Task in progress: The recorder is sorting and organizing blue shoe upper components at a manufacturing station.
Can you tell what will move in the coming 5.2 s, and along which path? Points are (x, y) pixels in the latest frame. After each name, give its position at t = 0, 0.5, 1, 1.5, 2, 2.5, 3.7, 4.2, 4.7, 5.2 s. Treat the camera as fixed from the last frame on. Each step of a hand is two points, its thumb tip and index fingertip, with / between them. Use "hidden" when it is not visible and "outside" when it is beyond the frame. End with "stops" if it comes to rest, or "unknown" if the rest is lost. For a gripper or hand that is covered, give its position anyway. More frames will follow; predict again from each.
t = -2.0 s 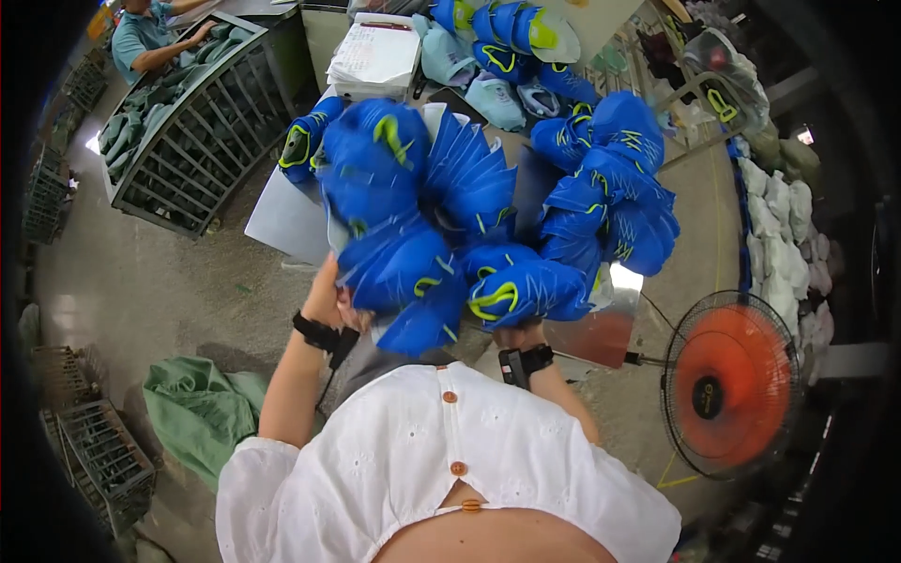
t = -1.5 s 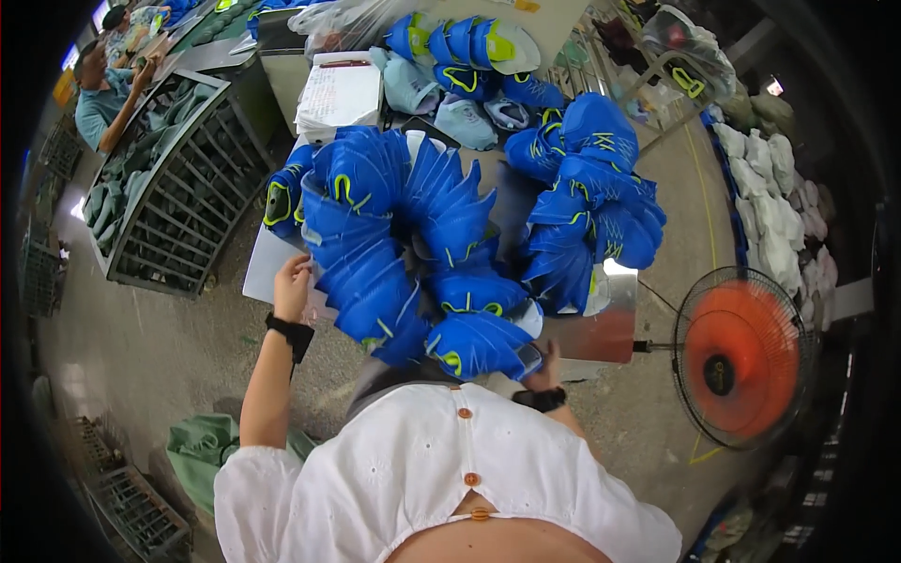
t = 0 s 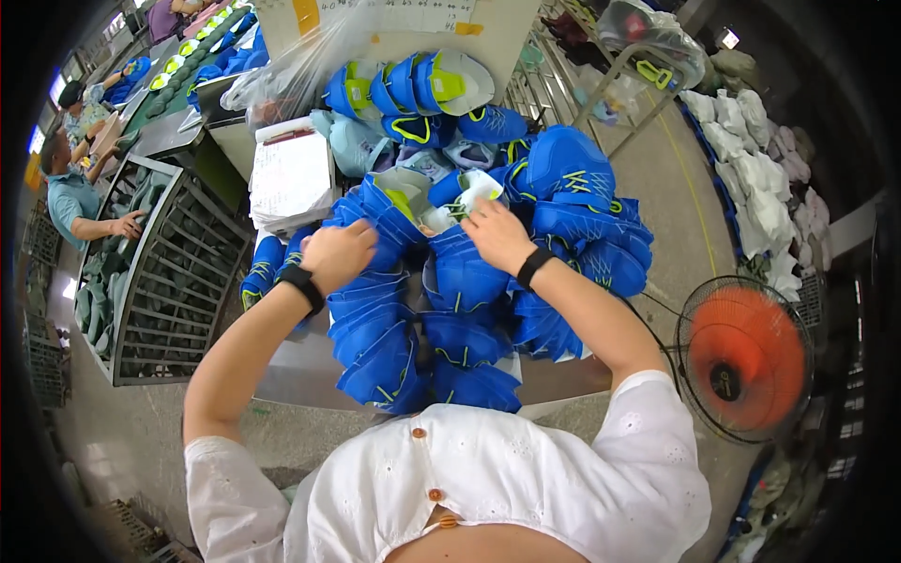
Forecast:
pink string: hidden (411, 241) (410, 231) (417, 215) (413, 235) (397, 216) (464, 195) (446, 207) (451, 185) hidden
looped pink string: (306, 246) (333, 247) (337, 258) (356, 265) hidden hidden (354, 247) (335, 256) hidden hidden
left hand: (371, 255)/(367, 246) (389, 246)/(382, 245) (390, 244)/(386, 246) (415, 246)/(412, 244) (414, 240)/(412, 239) (421, 240)/(420, 243) (361, 197)/(363, 199) (325, 202)/(302, 184) (450, 217)/(440, 210) (355, 372)/(355, 366)
right hand: (474, 234)/(470, 222) (429, 235)/(431, 227) (424, 232)/(428, 228) (419, 191)/(423, 195) (411, 223)/(418, 212) (381, 184)/(385, 191) (454, 205)/(458, 214) (441, 215)/(442, 228) (498, 117)/(483, 139) (520, 352)/(508, 337)

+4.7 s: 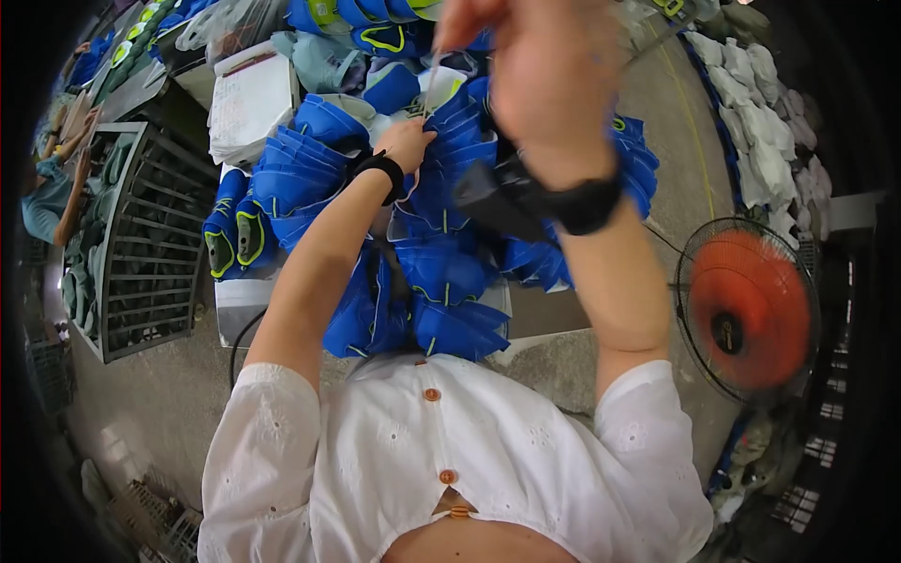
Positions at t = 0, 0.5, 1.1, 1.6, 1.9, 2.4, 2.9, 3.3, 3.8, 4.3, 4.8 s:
stack of blue shoe uppers: (317, 211) (317, 211) (312, 274) (305, 273) (300, 260) (311, 260) (323, 265) (220, 239) (68, 348) (57, 248) (110, 90)
pink string: (429, 91) hidden hidden (357, 375) hidden hidden hidden hidden hidden hidden hidden
looped pink string: hidden hidden hidden hidden hidden hidden hidden hidden (117, 390) (90, 308) (81, 184)
left hand: (433, 133)/(423, 127) (323, 312)/(323, 305) (344, 340)/(332, 328) (319, 332)/(306, 319) (344, 345)/(328, 334) (364, 355)/(360, 351) (351, 330)/(357, 296) (230, 311)/(215, 248) (135, 383)/(103, 350) (104, 300)/(88, 265) (98, 179)/(93, 142)
right hand: outside/(458, 17) (510, 287)/(497, 269) (411, 344)/(412, 305) (395, 375)/(387, 374) (345, 156)/(342, 106) (350, 172)/(358, 161) (350, 175)/(354, 167) (346, 132)/(323, 112) unknown

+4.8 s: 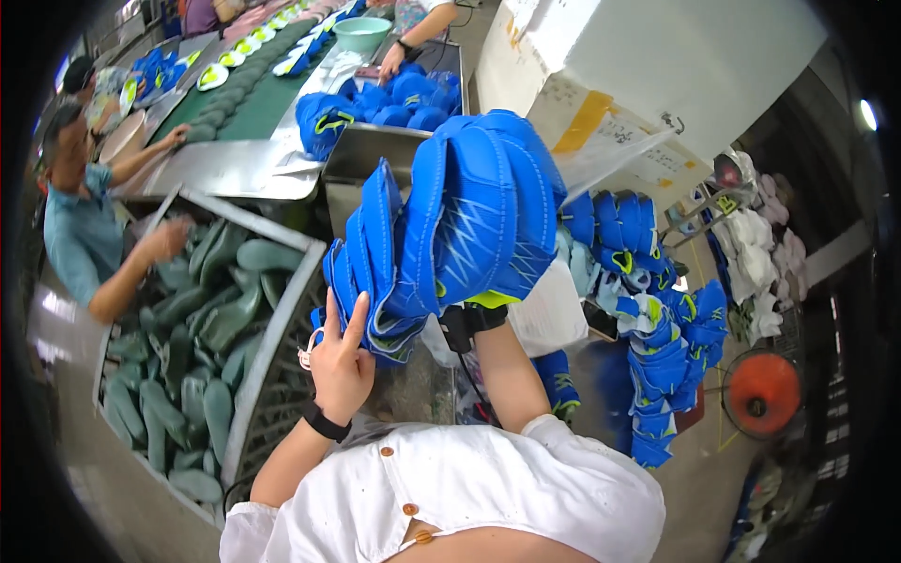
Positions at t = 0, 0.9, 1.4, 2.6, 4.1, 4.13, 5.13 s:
stack of blue shoe uppers: (443, 232) (379, 37) (372, 66) (397, 86) stops
stack of blue shoe uppers: (653, 383) (653, 383) (653, 383) (653, 383) (638, 377) (637, 377) (623, 470)
pink string: hidden hidden hidden hidden (650, 294) (652, 298) (639, 437)
left hand: (354, 353)/(363, 295) (341, 70)/(341, 41) (357, 68)/(357, 54) (385, 93)/(385, 104) (653, 297)/(643, 290) (652, 302)/(642, 294) (661, 398)/(643, 400)
right hand: (499, 213)/(463, 193) (451, 12)/(426, 9) (420, 58)/(401, 62) (394, 113)/(393, 96) (619, 454)/(630, 462) (616, 454)/(628, 465) (702, 487)/(693, 488)

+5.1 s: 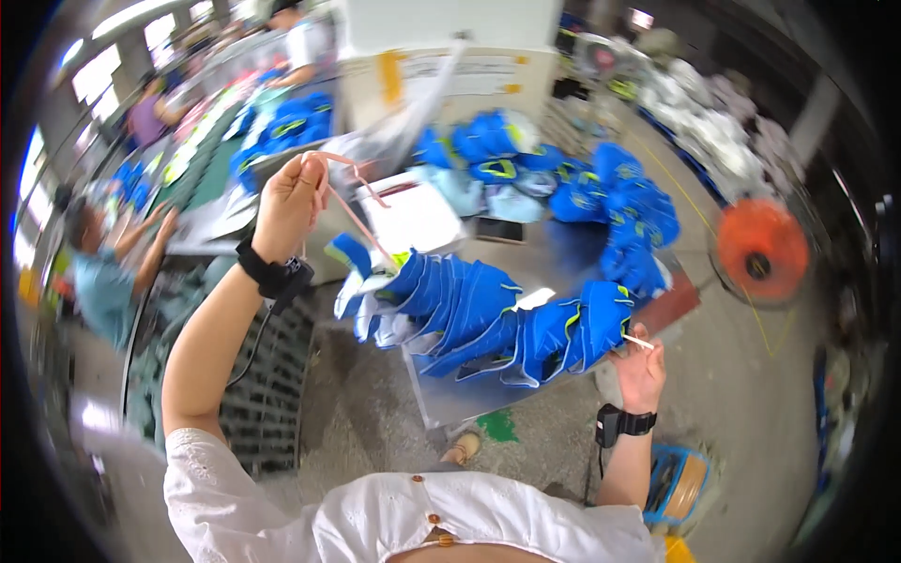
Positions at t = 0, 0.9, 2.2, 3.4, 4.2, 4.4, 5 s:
stack of blue shoe uppers: (486, 321) outside hidden (62, 375) (65, 279) (67, 255) (97, 159)
pink string: (352, 211) (164, 509) hidden (80, 370) (68, 289) (71, 261) (103, 146)
left hand: (313, 159)/(330, 176) outside unknown
right hand: (661, 346)/(648, 351) (139, 503)/(148, 507) (77, 441)/(76, 446) (77, 362)/(77, 365) (78, 280)/(77, 283) (80, 254)/(79, 257) (101, 175)/(104, 175)

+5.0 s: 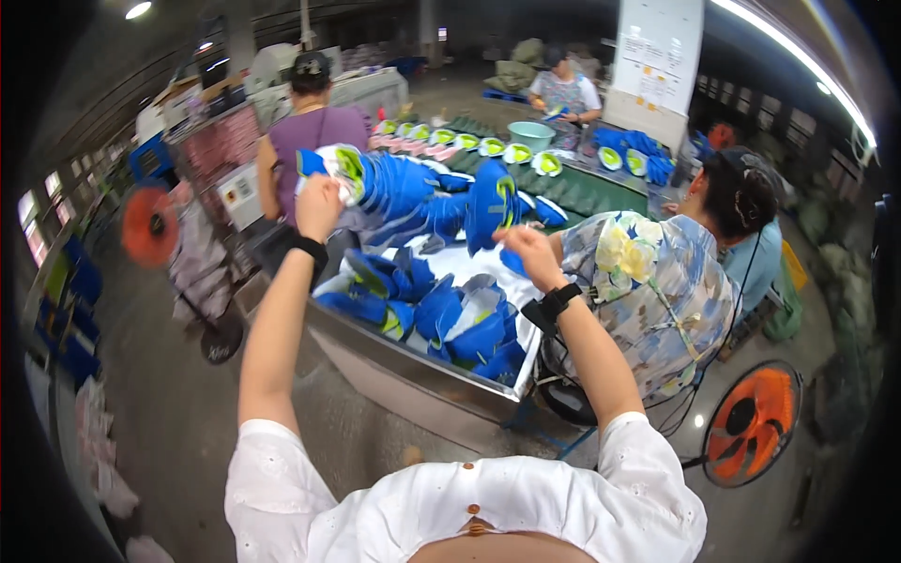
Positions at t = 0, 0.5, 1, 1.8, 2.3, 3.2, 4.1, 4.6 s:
stack of blue shoe uppers: (415, 197) (445, 243) (458, 289) hidden hidden hidden hidden hidden
pink string: (324, 183) (394, 243) (485, 484) outside (771, 530) (822, 409) (807, 272) (788, 242)
left hand: (332, 187)/(335, 192) (395, 253)/(395, 254) (491, 535)/(487, 521) unknown
right hand: (508, 239)/(500, 240) (489, 311)/(496, 313) outside outside (760, 558)/(757, 557) (823, 411)/(820, 411) (801, 307)/(799, 307) (797, 328)/(796, 331)

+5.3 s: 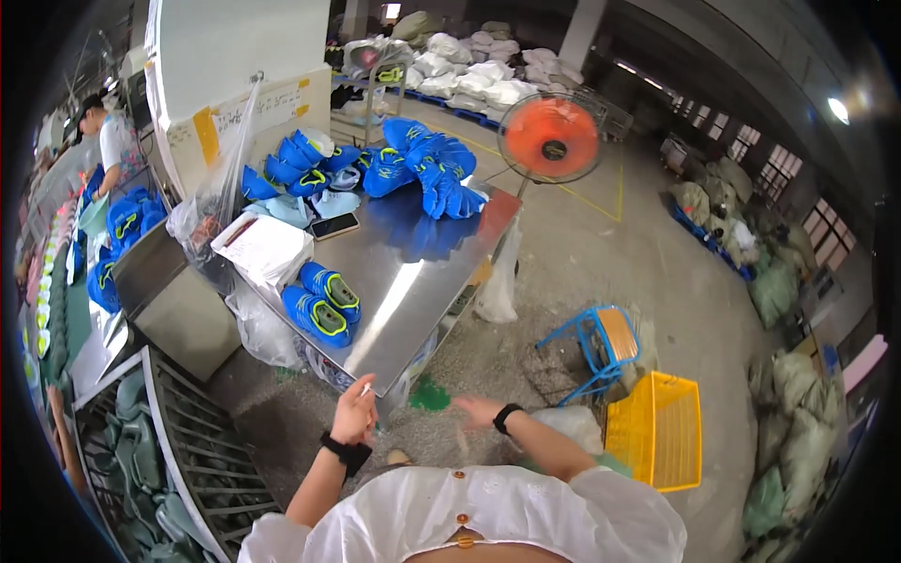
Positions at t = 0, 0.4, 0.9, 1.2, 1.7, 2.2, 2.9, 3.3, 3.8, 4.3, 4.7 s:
ring of blue shoe uppers: (425, 166) (425, 166) (424, 175) (416, 205) (410, 229) (408, 239) (405, 233) (391, 221) (403, 210) (407, 217) (409, 218)
pink string: (366, 390) (380, 350) (406, 329) (404, 333) (435, 323) (413, 291) (395, 316) (386, 295) (388, 298) (359, 184) (355, 194)
left hand: (373, 394)/(377, 386) (386, 349)/(392, 359) (407, 324)/(415, 331) (406, 326)/(414, 332) (439, 317)/(440, 318) (420, 285)/(409, 289) (397, 311)/(394, 316) (388, 289)/(384, 294) (388, 294)/(382, 292) (391, 187)/(388, 176) (384, 200)/(383, 192)
right hand: (464, 421)/(457, 397) (465, 284)/(472, 250) (417, 182)/(427, 173) (425, 224)/(413, 218) (424, 268)/(416, 259) (466, 285)/(438, 271) (469, 237)/(451, 237) (443, 243)/(429, 238) (441, 207)/(432, 210) (407, 186)/(399, 177) (410, 184)/(404, 180)

